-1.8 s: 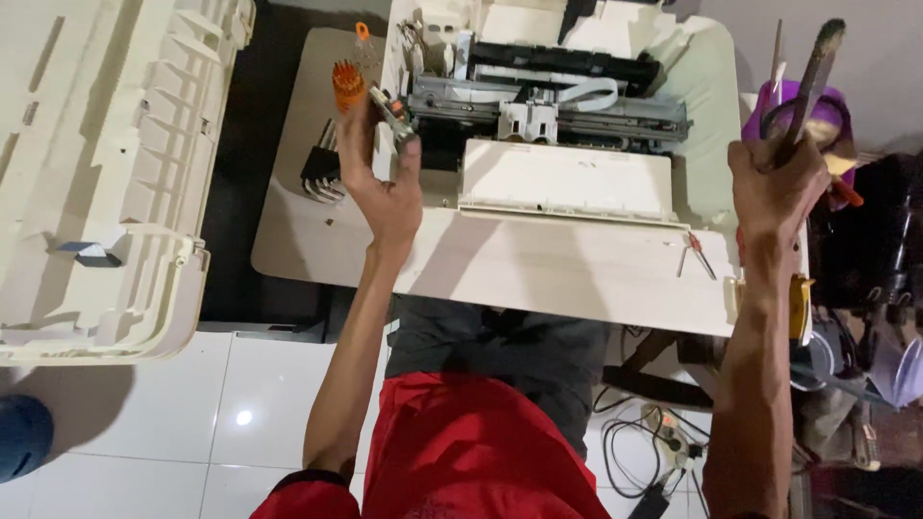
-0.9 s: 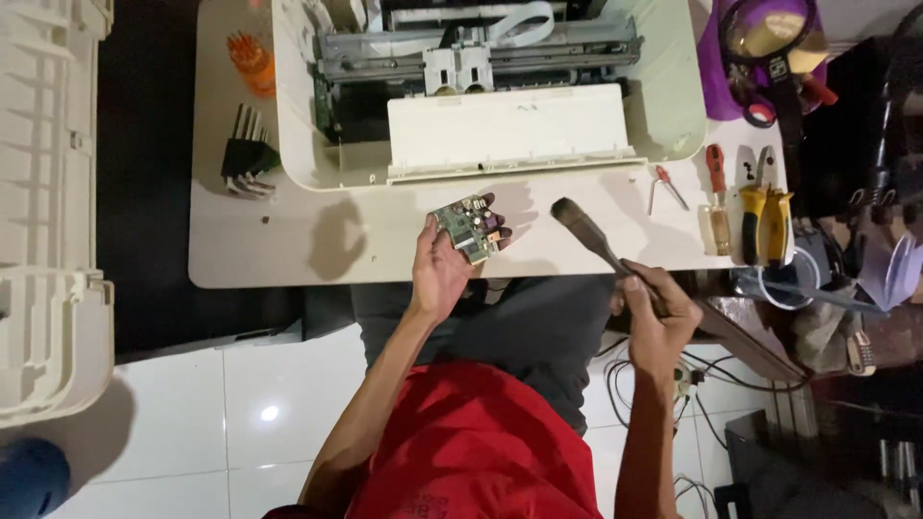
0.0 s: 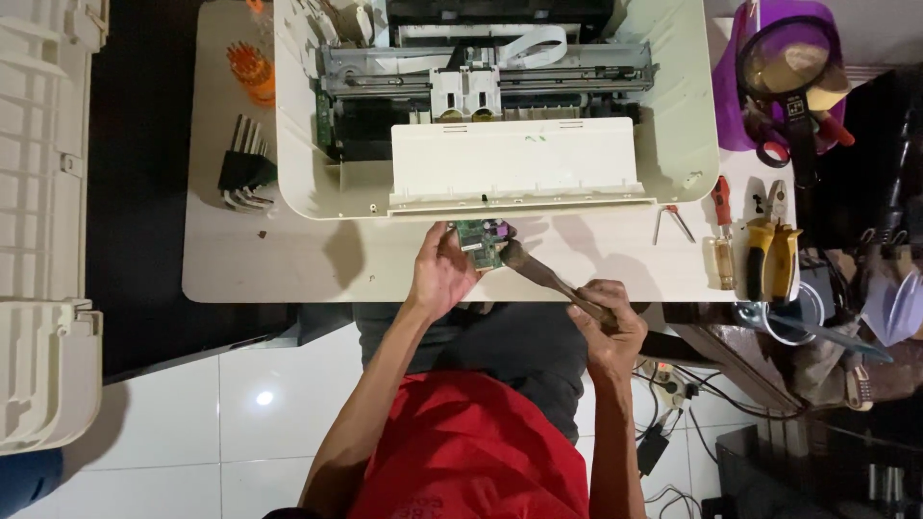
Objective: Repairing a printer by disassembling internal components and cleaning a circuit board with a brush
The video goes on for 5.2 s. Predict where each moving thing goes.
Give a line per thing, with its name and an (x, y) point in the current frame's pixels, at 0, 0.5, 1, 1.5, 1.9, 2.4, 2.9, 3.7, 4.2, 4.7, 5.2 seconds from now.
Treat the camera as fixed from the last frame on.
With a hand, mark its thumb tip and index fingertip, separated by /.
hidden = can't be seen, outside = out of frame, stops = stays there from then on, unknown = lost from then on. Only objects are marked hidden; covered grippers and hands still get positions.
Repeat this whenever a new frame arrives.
green circuit board: (483, 242) (488, 243) (491, 243) (492, 239) (487, 234) (499, 237) (507, 246) (503, 239) (499, 234) (497, 241) (504, 242)
dark worn brush: (558, 284) (559, 284) (627, 298) (602, 273) (580, 277) (599, 279) (624, 276) (552, 273) (566, 261) (634, 265) (678, 244)
left hand: (441, 230)/(474, 226) (449, 235)/(470, 228) (453, 216)/(477, 215) (448, 216)/(487, 208) (452, 219)/(473, 213) (510, 262)/(499, 223) (495, 230)/(499, 214) (481, 228)/(480, 209) (476, 220)/(474, 207) (476, 223)/(481, 207) (481, 226)/(492, 217)
right hand: (570, 304)/(582, 293) (568, 302)/(582, 293) (637, 318)/(621, 326) (624, 303)/(629, 295) (598, 282)/(599, 283) (634, 287)/(625, 288) (660, 292)/(649, 284) (565, 282)/(563, 274) (580, 271)/(574, 264) (636, 277)/(633, 263) (658, 267)/(679, 246)

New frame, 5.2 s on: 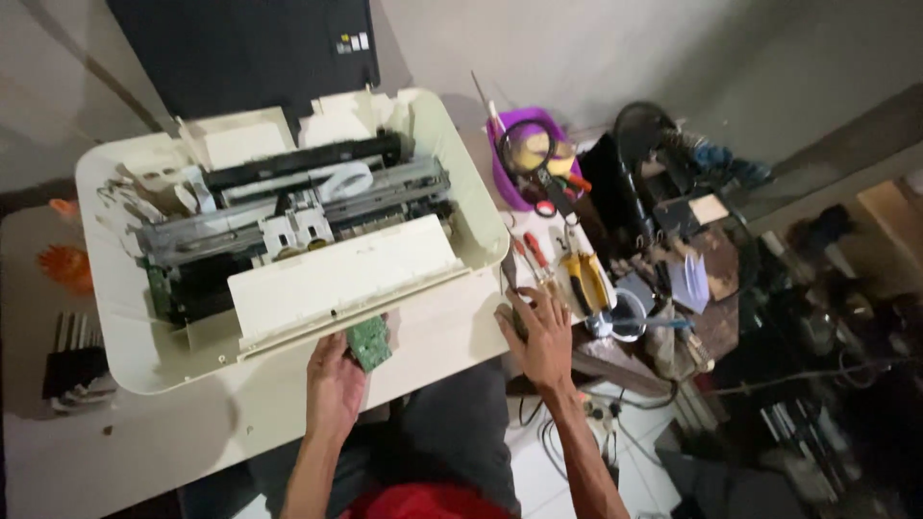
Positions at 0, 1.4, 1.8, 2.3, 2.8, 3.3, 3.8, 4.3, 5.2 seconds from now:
dark worn brush: (512, 293) (517, 294) (517, 294) (517, 294) (517, 294) (512, 269) (512, 283) stops
black magnifying glass: (531, 156) (581, 128) (565, 124) (545, 132) stops
crumpled grey rag: (665, 343) (665, 343) (665, 343) (665, 343) (665, 343) (665, 343) (665, 343) (665, 343) (693, 303)
left hand: (342, 335)/(351, 323) (349, 330)/(346, 335) (348, 328)/(367, 317) (348, 328)/(369, 312) (346, 332)/(362, 319) (344, 328)/(362, 311) stops
right hand: (500, 316)/(508, 294) (592, 165)/(592, 168) (577, 149)/(592, 150) (564, 140)/(573, 137) (549, 215)/(547, 216) (491, 285)/(493, 279) (542, 304)/(536, 305) (666, 347)/(692, 338) (698, 332)/(706, 312)

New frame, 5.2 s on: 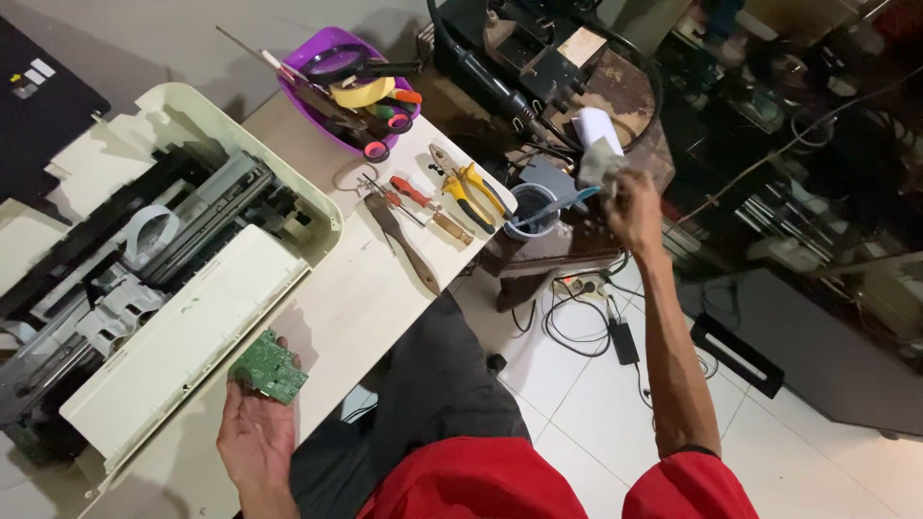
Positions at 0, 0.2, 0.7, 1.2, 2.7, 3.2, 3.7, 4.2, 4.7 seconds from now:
green circuit board: (268, 368) (268, 368) (266, 367) (265, 370) (279, 384) (277, 384) (278, 384) (276, 383) (282, 379)
black magnifying glass: (348, 66) (348, 66) (348, 66) (348, 66) (325, 67) (322, 62) (320, 27) (325, 46) (309, 49)
roll of yellow masking tape: (363, 91) (363, 91) (363, 91) (363, 91) (340, 96) (343, 85) (348, 42) (349, 64) (335, 69)
left hand: (233, 383)/(249, 354) (232, 383)/(244, 359) (230, 380)/(243, 349) (223, 380)/(238, 359) (237, 400)/(253, 379) (234, 401)/(254, 373) (237, 400)/(256, 377) (235, 399)/(261, 370) (240, 400)/(256, 376)
right hand: (613, 194)/(613, 169) (585, 208)/(590, 174) (561, 210)/(577, 161) (611, 199)/(615, 186) (343, 144)/(342, 69) (364, 102)/(342, 48) (353, 68)/(349, 17) (350, 90)/(348, 37) (319, 104)/(332, 45)

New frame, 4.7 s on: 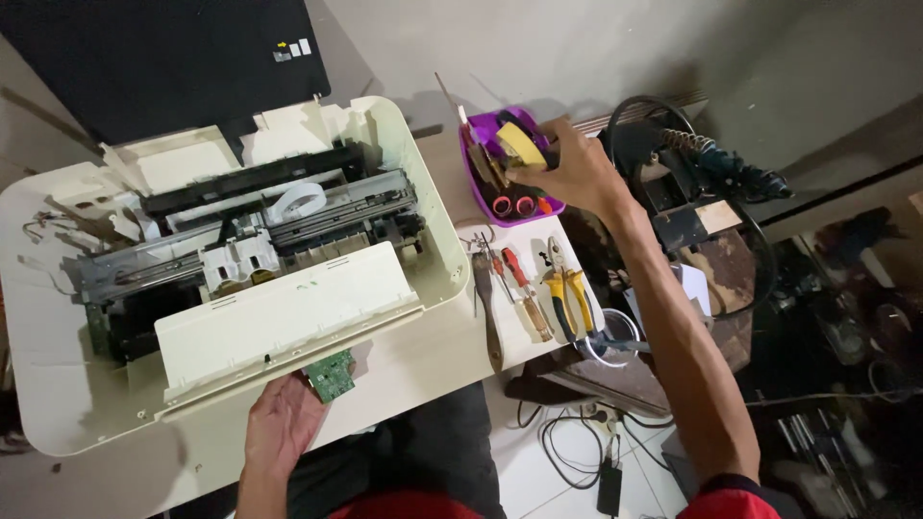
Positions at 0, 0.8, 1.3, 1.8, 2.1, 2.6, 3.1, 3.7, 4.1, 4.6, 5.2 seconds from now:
black magnifying glass: (522, 130) (539, 149) (546, 162) (542, 159) (537, 167) stops
paintbrush with orange-tipped wooden handle: (537, 199) (537, 199) (537, 199) (543, 195) (568, 190) (634, 246) (415, 377) (391, 382) (388, 383) (395, 367) (403, 380)
left hand: (289, 376)/(310, 360) (291, 367)/(322, 348) (294, 368)/(315, 354) (296, 368)/(329, 349) (299, 365)/(325, 348) (294, 361)/(290, 363) (317, 358)/(318, 343) (321, 359)/(324, 346) (310, 362)/(308, 353) (312, 363)/(307, 354) (297, 368)/(298, 353)
right hand: (510, 177)/(540, 135) (557, 169)/(557, 172) (559, 193)/(572, 183) (540, 207)/(554, 199) (569, 205)/(569, 193) (599, 247)/(603, 251) (394, 396)/(391, 407) (364, 398)/(362, 397) (353, 386)/(352, 387) (372, 388)/(366, 380) (370, 404)/(367, 404)

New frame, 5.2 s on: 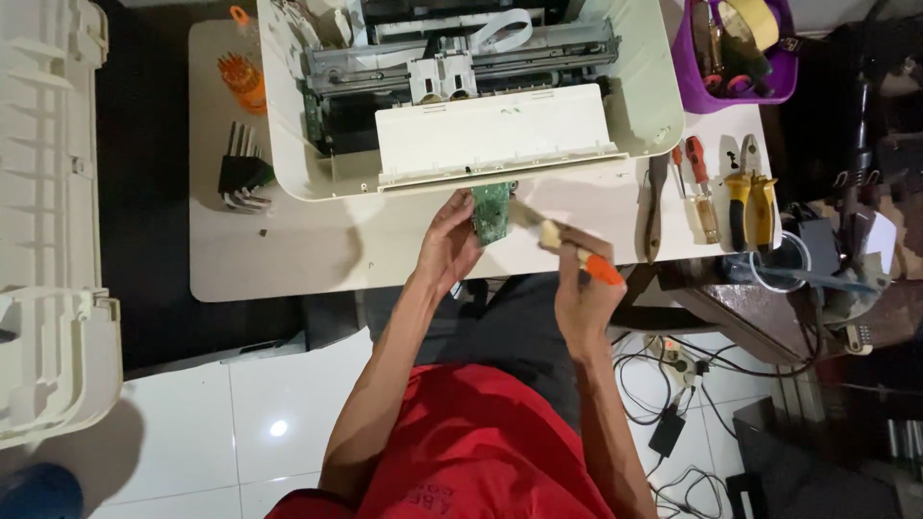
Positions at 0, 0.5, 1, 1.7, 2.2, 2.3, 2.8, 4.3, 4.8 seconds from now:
paintbrush with orange-tipped wooden handle: (564, 242) (540, 259) (530, 264) (548, 263) (545, 237) (563, 226) (587, 219) (562, 225) (549, 227)
left hand: (477, 202)/(479, 189) (473, 201)/(476, 190) (474, 199)/(476, 189) (473, 210)/(472, 204) (472, 215)/(476, 204) (474, 214)/(477, 203) (475, 212)/(477, 200) (473, 215)/(472, 211) (474, 208)/(475, 204)
right hand: (555, 241)/(553, 240) (535, 260)/(535, 258) (530, 264)/(532, 266) (534, 269)/(534, 265) (540, 237)/(538, 238) (553, 226)/(550, 223) (587, 221)/(582, 221) (552, 219)/(544, 213) (544, 235)/(541, 234)

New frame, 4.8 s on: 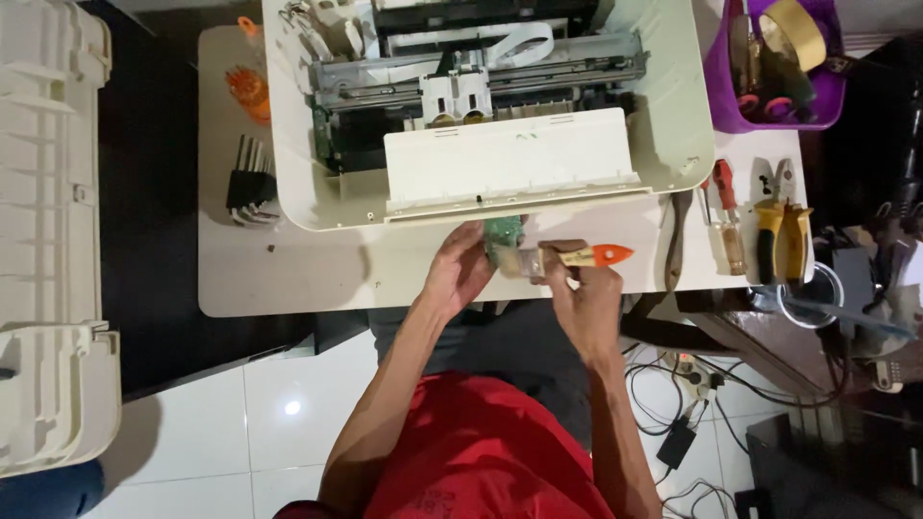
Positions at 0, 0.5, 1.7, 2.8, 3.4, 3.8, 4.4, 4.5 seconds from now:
paintbrush with orange-tipped wooden handle: (562, 258) (577, 268) (575, 277) (600, 297) (551, 282) (559, 265) (590, 270) (574, 293)
left hand: (485, 230)/(486, 226) (490, 234)/(489, 232) (498, 227)/(497, 224) (487, 229)/(486, 223) (493, 223)/(495, 216) (486, 236)/(486, 229) (499, 229)/(504, 223) (501, 232)/(505, 224)
right hand: (557, 265)/(553, 263) (565, 260)/(559, 261) (562, 268)/(556, 267) (591, 281)/(571, 295) (542, 278)/(537, 267) (545, 255)/(541, 249) (567, 253)/(566, 239) (545, 267)/(545, 252)

